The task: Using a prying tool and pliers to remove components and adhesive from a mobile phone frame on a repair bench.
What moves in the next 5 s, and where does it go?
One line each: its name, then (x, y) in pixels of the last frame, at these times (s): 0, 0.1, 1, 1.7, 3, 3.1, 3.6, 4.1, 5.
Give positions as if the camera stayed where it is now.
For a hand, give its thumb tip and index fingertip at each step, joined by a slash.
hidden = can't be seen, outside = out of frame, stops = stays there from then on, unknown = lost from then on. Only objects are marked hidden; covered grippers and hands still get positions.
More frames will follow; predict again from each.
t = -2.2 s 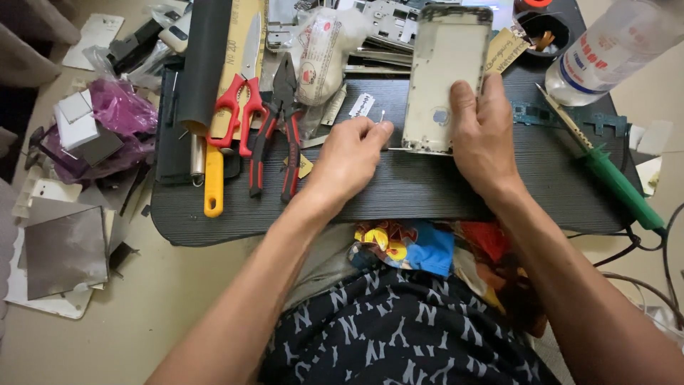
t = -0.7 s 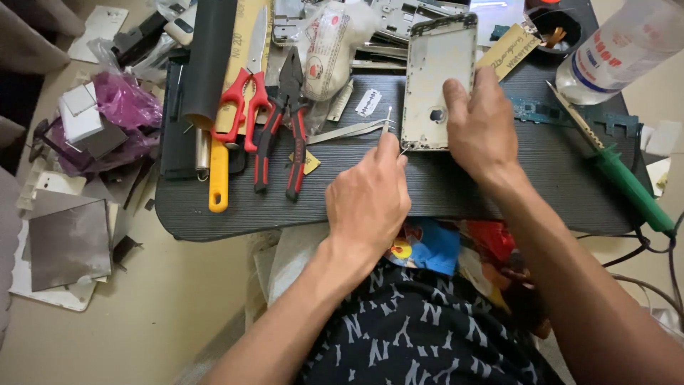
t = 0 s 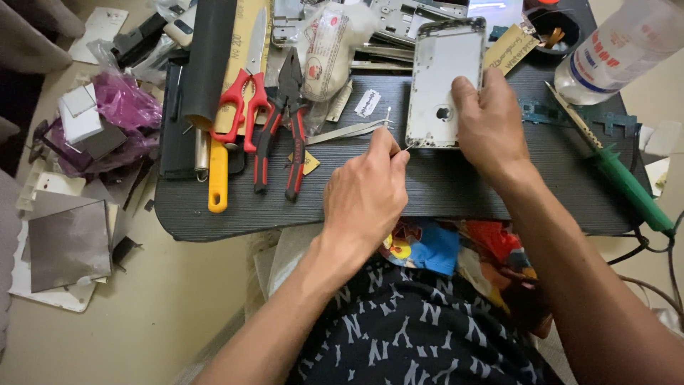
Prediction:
silver phone back housing: (445, 83) (439, 87) (446, 84) (452, 82) (471, 91) (472, 93) (465, 93) stops
thin black-handled prying tool: (404, 151) (407, 155) (406, 151) (415, 143) (423, 141) (425, 141) (422, 150) stops
left hand: (403, 157)/(390, 160) (408, 157)/(393, 160) (406, 157)/(388, 170) (411, 146)/(409, 169) (427, 150)/(413, 167) (428, 152)/(414, 167) (422, 156)/(411, 157) (395, 178)/(402, 163) (406, 163)/(402, 184)
right hand: (461, 78)/(457, 84) (452, 82)/(457, 96) (461, 76)/(457, 86) (457, 68)/(450, 81) (503, 66)/(443, 67) (504, 67)/(444, 68) (501, 58)/(435, 74) (506, 62)/(428, 85) (505, 60)/(427, 86)

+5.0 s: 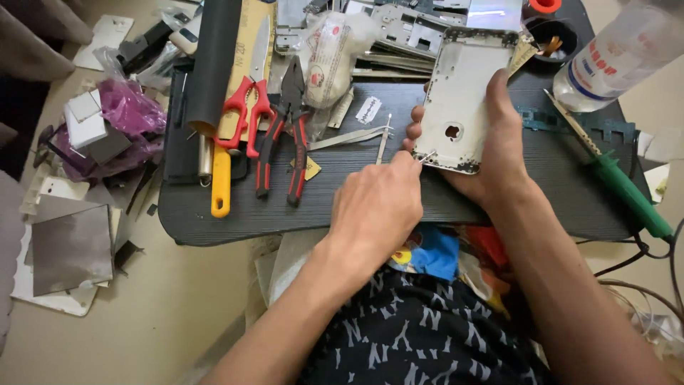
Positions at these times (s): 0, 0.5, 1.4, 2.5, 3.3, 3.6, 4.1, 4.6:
silver phone back housing: (464, 102) (464, 103) (463, 103) (506, 90) (510, 93) (505, 97) (498, 96) (500, 94)
red and black pliers: (286, 124) (286, 124) (286, 124) (286, 124) (271, 101) (355, 132) (389, 161) (397, 166)
thin black-handled prying tool: (421, 159) (418, 164) (409, 148) (402, 145) (422, 155) stops
left hand: (407, 167)/(402, 188) (388, 186)/(398, 189) (404, 151)/(409, 174) (407, 154)/(395, 152) (282, 141)/(256, 122) (328, 148)/(328, 146) (352, 185)/(362, 152) (361, 176)/(373, 137)
right hand: (503, 67)/(428, 92) (503, 72)/(421, 104) (468, 85)/(438, 91) (526, 76)/(456, 82) (552, 73)/(466, 79) (555, 62)/(476, 66) (556, 59)/(478, 63) (555, 58)/(462, 68)

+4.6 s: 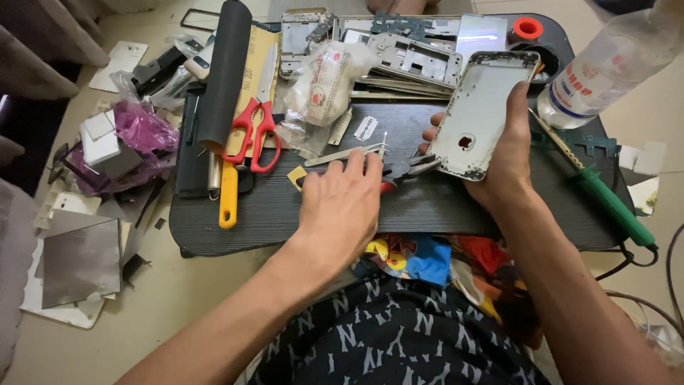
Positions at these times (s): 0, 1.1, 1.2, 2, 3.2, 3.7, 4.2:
silver phone back housing: (481, 114) (482, 113) (482, 112) (457, 119) (431, 144) (431, 144) (426, 138)
red and black pliers: (391, 180) (398, 185) (394, 183) (382, 181) (371, 187) (370, 187) (358, 152)
left hand: (359, 190)/(369, 153) (370, 205)/(373, 193) (370, 206)/(374, 205) (396, 203)/(388, 221) (389, 200)/(382, 215) (388, 196)/(381, 212) (362, 178)/(355, 185)
right hand: (527, 84)/(449, 91) (530, 83)/(449, 89) (532, 85)/(447, 92) (462, 93)/(447, 111) (490, 86)/(478, 92) (549, 48)/(506, 50) (425, 172)/(466, 149)

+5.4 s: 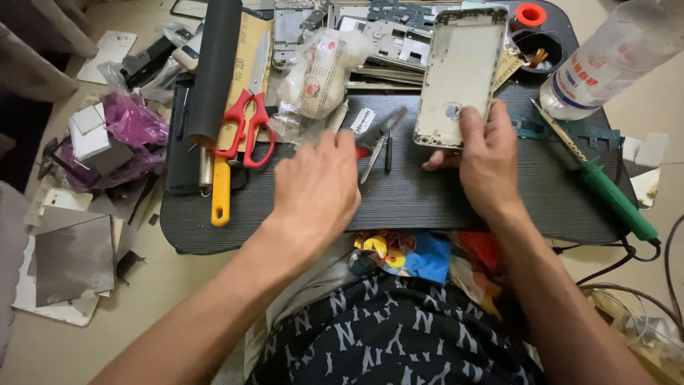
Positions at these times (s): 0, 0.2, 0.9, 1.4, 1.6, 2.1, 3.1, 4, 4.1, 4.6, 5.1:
silver phone back housing: (461, 77) (457, 82) (457, 80) (454, 81) (453, 81) (435, 89) (423, 109) (422, 111) (422, 112) (424, 110) (440, 101)
red and black pliers: (363, 142) (357, 132) (339, 147) stops
thin black-handled prying tool: (388, 151) (388, 151) (384, 152) (381, 153) (380, 153) (397, 163) (402, 172) hidden hidden hidden (406, 173)
left hand: (338, 172)/(340, 152) (340, 159)/(331, 140) (405, 173)/(385, 154) (379, 170)/(375, 155) (369, 175)/(361, 169) (384, 159)/(374, 167) (401, 177)/(392, 183) (407, 185)/(397, 184) (406, 183)/(398, 185) (415, 194)/(411, 186) (410, 184)/(398, 190)
right hand: (468, 108)/(462, 109) (471, 108)/(464, 109) (471, 105)/(461, 107) (470, 108)/(461, 111) (469, 108)/(457, 111) (451, 114)/(442, 118) (437, 130)/(453, 134) (438, 130)/(455, 139) (438, 130)/(453, 137) (439, 131)/(456, 140) (446, 136)/(460, 141)

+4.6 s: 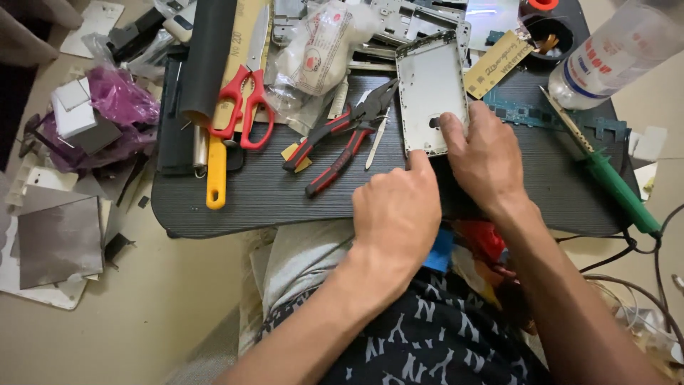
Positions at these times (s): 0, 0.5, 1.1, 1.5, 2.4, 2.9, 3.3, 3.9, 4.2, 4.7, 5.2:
silver phone back housing: (433, 94) (451, 84) (470, 76) (457, 89) (441, 80) (425, 89) (430, 87) (421, 99) (423, 99) (434, 86) (483, 63)
thin black-handled prying tool: hidden (414, 159) (406, 150) (401, 143) (400, 145) (401, 148) (412, 151) (384, 153) (385, 158) (391, 154) (389, 129)
left hand: (419, 182)/(414, 174) (415, 171)/(401, 177) (419, 166)/(412, 163) (390, 141)/(392, 159) (392, 149)/(399, 145) (393, 151)/(402, 147) (404, 146)/(411, 147) (390, 147)/(397, 149) (395, 149)/(398, 150) (399, 152)/(400, 151) (390, 132)/(392, 124)
right hand: (445, 117)/(461, 128) (454, 122)/(467, 128) (446, 131)/(467, 116) (458, 117)/(451, 115) (452, 115)/(447, 117) (442, 113)/(441, 124) (454, 96)/(449, 124) (445, 100)/(440, 129) (447, 101)/(442, 128) (455, 97)/(448, 119) (464, 94)/(478, 70)

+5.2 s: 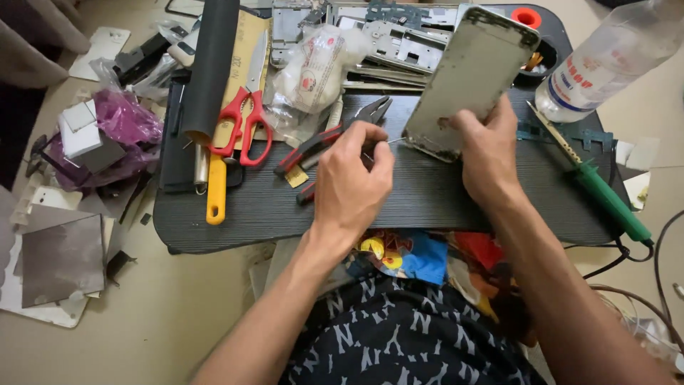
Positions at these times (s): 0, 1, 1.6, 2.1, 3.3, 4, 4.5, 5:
silver phone back housing: (470, 82) (453, 105) (454, 105) (454, 105) (451, 104) (453, 103) stops
left hand: (383, 149)/(386, 142) (402, 145)/(388, 158) (400, 140)/(385, 156) (409, 146)/(385, 158) (406, 143)/(385, 161) stops
right hand: (453, 112)/(466, 89) (458, 93)/(466, 107) (459, 93)/(470, 110) (459, 93)/(472, 113) (461, 92)/(459, 93) (467, 93)/(466, 101) (471, 92)/(468, 101) (474, 92)/(472, 102)

